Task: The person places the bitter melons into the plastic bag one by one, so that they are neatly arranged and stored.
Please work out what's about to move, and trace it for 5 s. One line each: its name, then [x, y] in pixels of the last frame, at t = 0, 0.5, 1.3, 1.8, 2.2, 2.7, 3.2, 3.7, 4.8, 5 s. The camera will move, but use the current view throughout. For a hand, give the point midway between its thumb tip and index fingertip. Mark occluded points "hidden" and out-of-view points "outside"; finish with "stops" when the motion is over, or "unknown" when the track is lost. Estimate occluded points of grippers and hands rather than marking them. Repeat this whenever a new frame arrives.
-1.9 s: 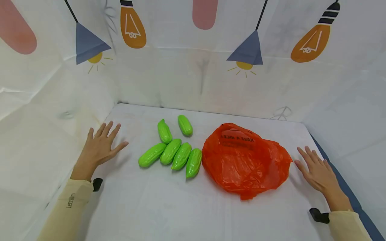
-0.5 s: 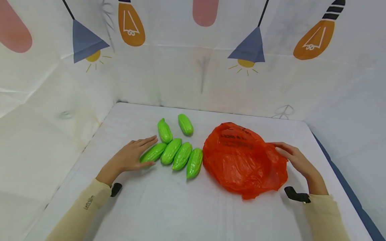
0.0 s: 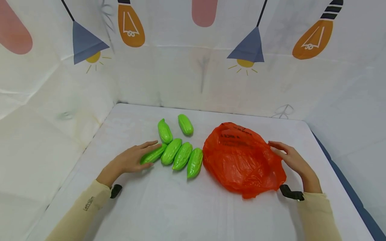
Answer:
green bitter melon: [154, 155] [153, 156] [153, 156] [152, 155] [150, 148] [166, 140] [188, 135] [214, 133] [240, 148] [240, 150]
left hand: [156, 156] [153, 161] [152, 159] [152, 158] [149, 152] [165, 142] [189, 137] [215, 135] [244, 150] [243, 152]

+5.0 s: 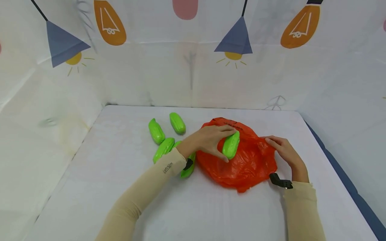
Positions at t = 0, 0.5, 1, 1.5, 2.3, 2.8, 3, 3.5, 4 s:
green bitter melon: [231, 145] [234, 153] [229, 147] [226, 148] stops
left hand: [235, 147] [237, 155] [232, 149] [230, 149] [229, 151] [229, 148] [229, 146] [225, 138] unknown

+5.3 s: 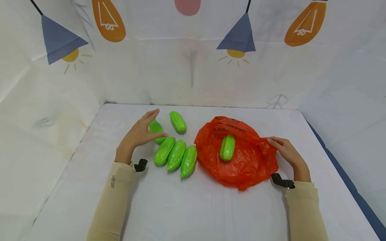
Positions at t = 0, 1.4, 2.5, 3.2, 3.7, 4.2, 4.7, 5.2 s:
green bitter melon: [157, 131] [155, 131] hidden hidden [173, 127] [198, 124] [225, 133] [240, 139]
left hand: [162, 123] [155, 129] unknown

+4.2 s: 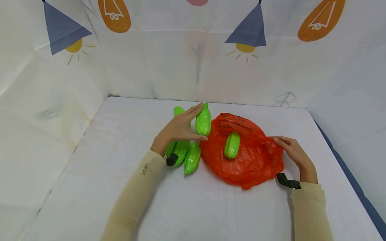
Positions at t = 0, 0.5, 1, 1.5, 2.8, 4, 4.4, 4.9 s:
green bitter melon: [203, 121] [231, 131] [247, 138] [246, 148] hidden [240, 144] stops
left hand: [207, 121] [236, 133] [253, 139] [253, 150] unknown

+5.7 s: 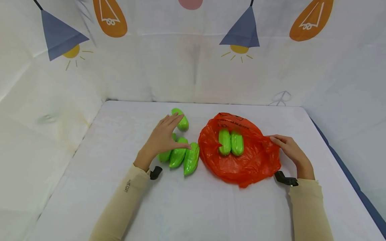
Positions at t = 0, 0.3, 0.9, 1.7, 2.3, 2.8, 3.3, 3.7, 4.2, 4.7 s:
green bitter melon: [166, 149] [166, 149] [166, 149] [166, 147] [164, 142] [170, 139] [188, 133] [209, 135] [229, 137] [242, 150]
left hand: [187, 132] [172, 140] [163, 151] [167, 150] [165, 145] [170, 143] [189, 136] [212, 137] [233, 140] [247, 152]

